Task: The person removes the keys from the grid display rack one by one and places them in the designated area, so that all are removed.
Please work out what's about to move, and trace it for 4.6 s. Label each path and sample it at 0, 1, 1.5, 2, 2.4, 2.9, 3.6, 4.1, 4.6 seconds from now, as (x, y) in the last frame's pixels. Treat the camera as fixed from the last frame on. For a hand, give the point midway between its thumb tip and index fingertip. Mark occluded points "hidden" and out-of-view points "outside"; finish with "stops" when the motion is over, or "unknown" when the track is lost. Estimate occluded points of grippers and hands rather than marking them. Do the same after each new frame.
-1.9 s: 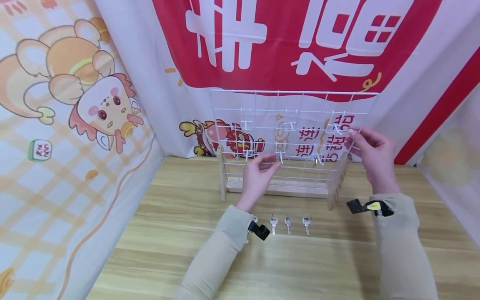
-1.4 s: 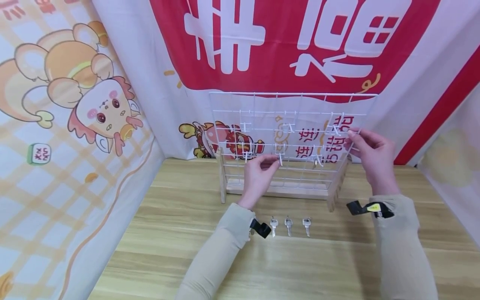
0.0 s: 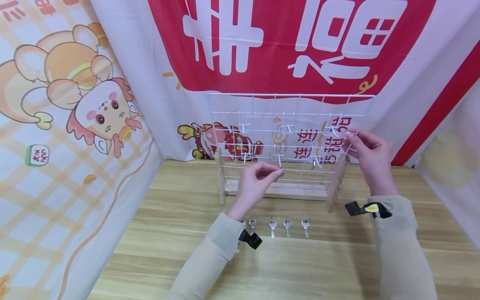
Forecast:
silver key: (281, 175) (261, 201) (246, 212) (237, 223) stops
left hand: (277, 171) (257, 191) (242, 203) (233, 215) (231, 216) (231, 216) (230, 210) (260, 197) (293, 186)

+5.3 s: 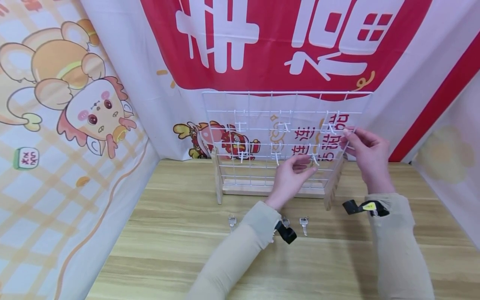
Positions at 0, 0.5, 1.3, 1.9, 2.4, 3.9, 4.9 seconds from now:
silver key: hidden hidden (315, 169) (316, 173) (316, 176) (271, 202) (233, 208)
left hand: (310, 162) (311, 164) (312, 166) (310, 168) (312, 169) (268, 191) (228, 200)

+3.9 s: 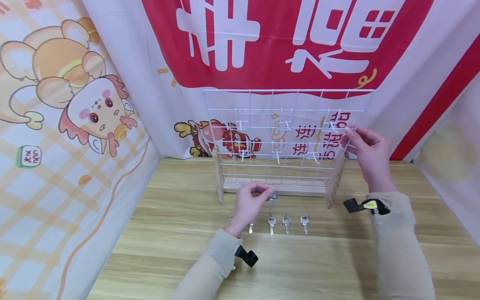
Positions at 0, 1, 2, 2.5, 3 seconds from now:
silver key: (272, 200) (234, 206) (219, 219) stops
left hand: (269, 189) (229, 199) (216, 211) stops

